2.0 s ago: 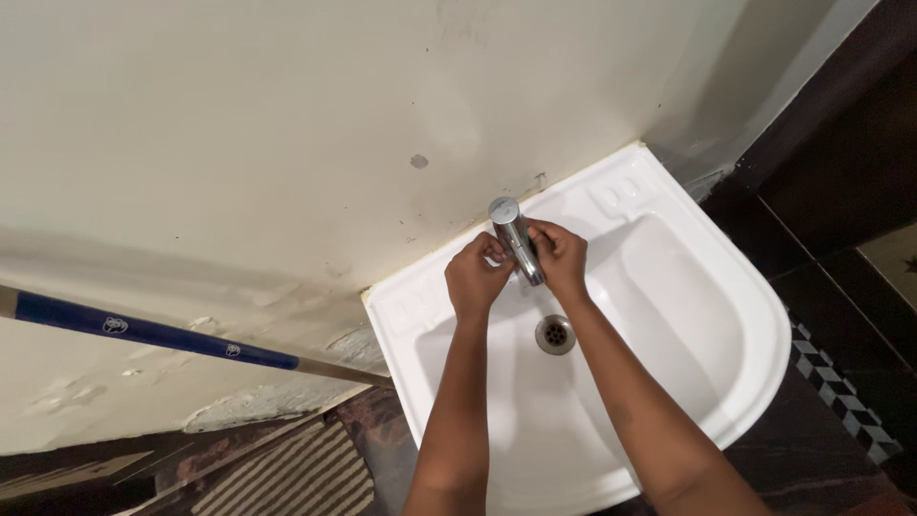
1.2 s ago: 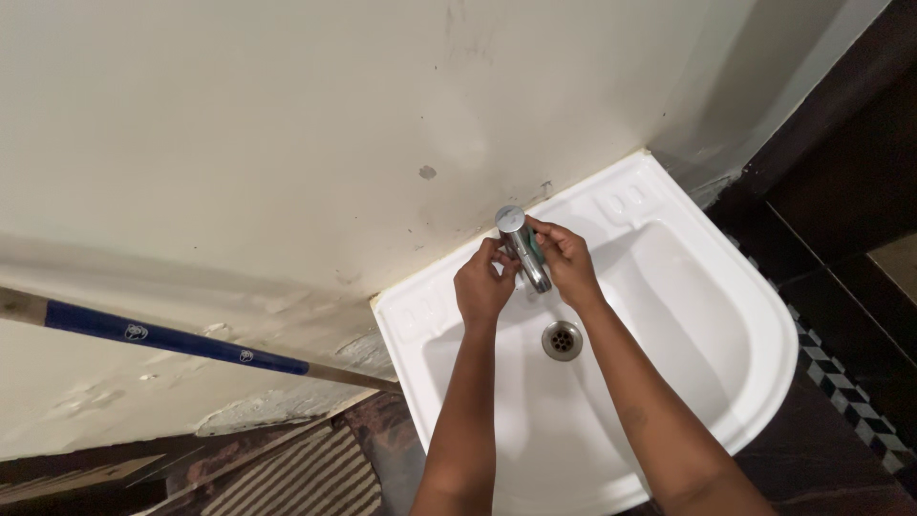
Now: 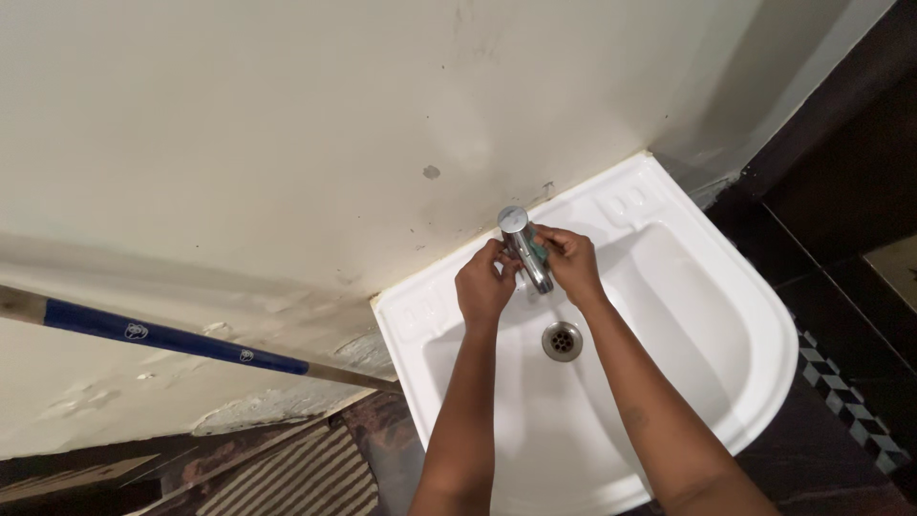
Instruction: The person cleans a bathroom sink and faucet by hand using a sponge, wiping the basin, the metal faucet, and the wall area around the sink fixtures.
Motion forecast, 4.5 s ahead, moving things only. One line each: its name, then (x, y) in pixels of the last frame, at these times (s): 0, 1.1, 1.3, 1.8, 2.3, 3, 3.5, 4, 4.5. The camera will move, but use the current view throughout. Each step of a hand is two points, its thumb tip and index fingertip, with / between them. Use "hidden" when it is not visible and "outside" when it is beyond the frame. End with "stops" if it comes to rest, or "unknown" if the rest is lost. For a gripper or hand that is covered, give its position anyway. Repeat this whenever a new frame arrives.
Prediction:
green scrub sponge: (539, 251) (525, 238) (530, 238) (531, 240) (536, 251) (541, 249) (538, 239) (538, 250) hidden

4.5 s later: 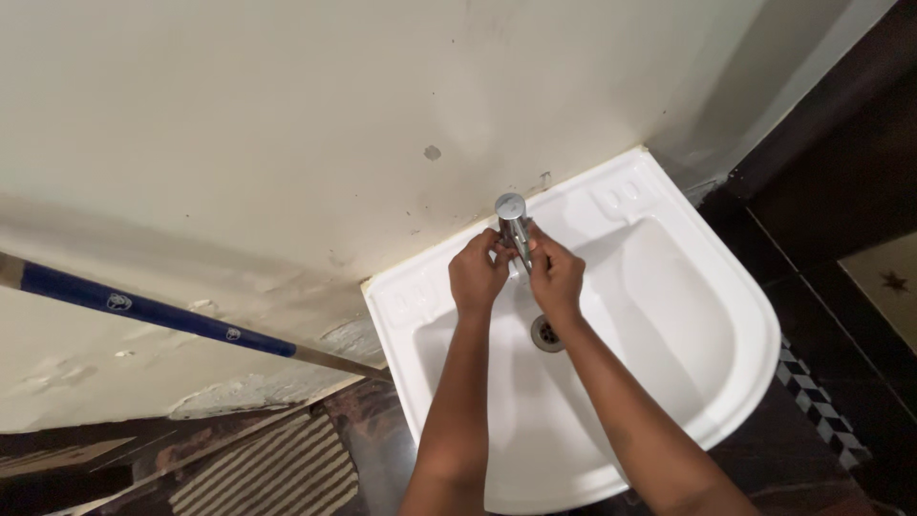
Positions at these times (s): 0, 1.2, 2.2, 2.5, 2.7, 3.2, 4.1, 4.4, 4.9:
green scrub sponge: hidden (514, 250) hidden hidden hidden (490, 193) (521, 244) (548, 245) (546, 230)
left hand: (505, 244)/(500, 242) (502, 241)/(515, 251) (524, 237)/(512, 251) (540, 248)/(526, 258) (525, 245)/(511, 254) (515, 238)/(508, 251) (503, 247)/(512, 259) stops
right hand: (535, 241)/(533, 226) (528, 270)/(510, 254) (491, 191)/(486, 200) (490, 222)/(481, 204) (492, 212)/(484, 211) (493, 185)/(482, 209) (526, 254)/(514, 228) (548, 256)/(546, 228) (545, 247)/(533, 221)

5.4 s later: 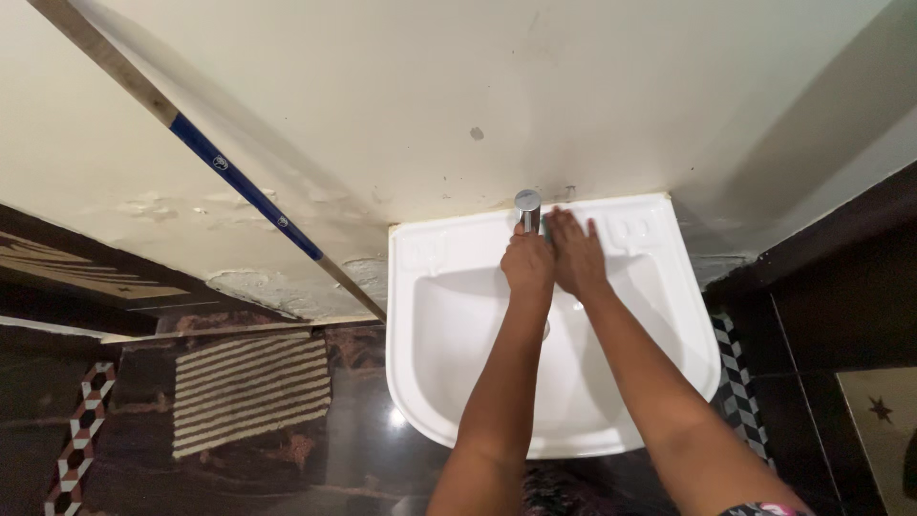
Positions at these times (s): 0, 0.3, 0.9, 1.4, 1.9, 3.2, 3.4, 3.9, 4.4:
green scrub sponge: (550, 225) (577, 225) (600, 229) (625, 264) (624, 330) (574, 415) (550, 415) (536, 410) (501, 417)
left hand: (541, 240)/(531, 245) (541, 239)/(527, 239) (542, 233)/(532, 238) (534, 275)/(509, 253) (546, 395)/(530, 387) (504, 428)/(510, 408) (492, 428)/(497, 403) (488, 457)/(491, 390) (487, 456)/(492, 390)
right hand: (546, 251)/(547, 217) (564, 238)/(583, 216) (582, 247)/(604, 217) (624, 313)/(619, 262) (618, 375)/(617, 331) (591, 433)/(574, 420) (568, 430)/(547, 417) (560, 431)/(531, 411) (533, 445)/(499, 416)

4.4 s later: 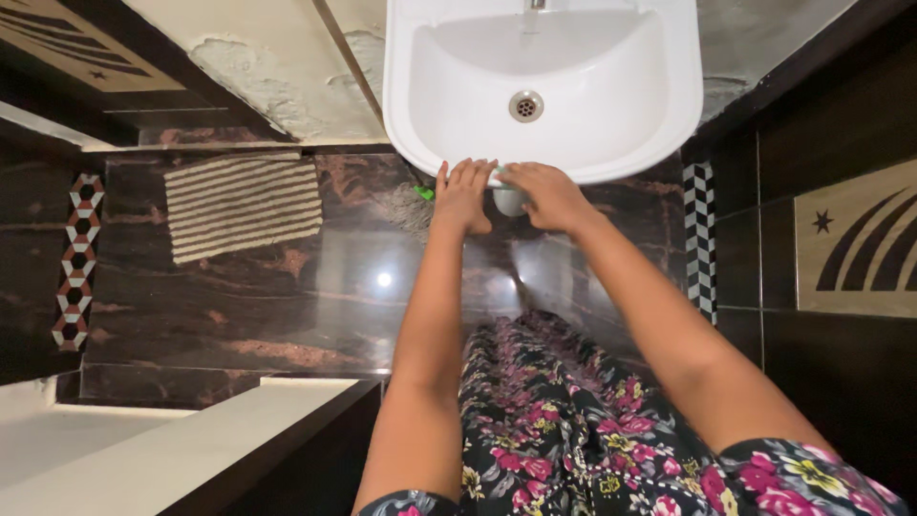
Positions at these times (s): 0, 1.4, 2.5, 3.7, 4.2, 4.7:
green scrub sponge: (500, 176) (476, 157) (464, 148) (418, 121) stops
left hand: (480, 226)/(491, 162) (439, 192)/(443, 137) (419, 181)/(423, 127) (408, 152)/(396, 109) (414, 142)/(394, 110) (409, 144)/(389, 116)
right hand: (528, 207)/(499, 172) (480, 178)/(474, 161) (470, 175)/(464, 152) (426, 160)/(415, 134) (432, 162)/(412, 133) (433, 165)/(414, 137)

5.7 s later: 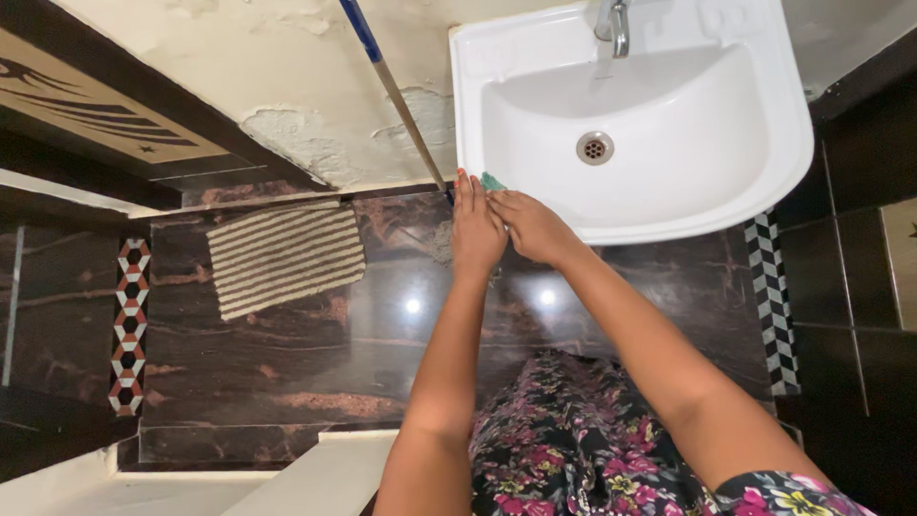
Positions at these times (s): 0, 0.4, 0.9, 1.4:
green scrub sponge: (493, 185) (486, 167) (487, 167) (485, 159)
left hand: (489, 208)/(471, 179) (486, 198)/(464, 162) (489, 205)/(463, 167) (487, 196)/(457, 156)
right hand: (510, 224)/(490, 201) (495, 210)/(479, 180) (494, 209)/(481, 186) (493, 206)/(474, 172)

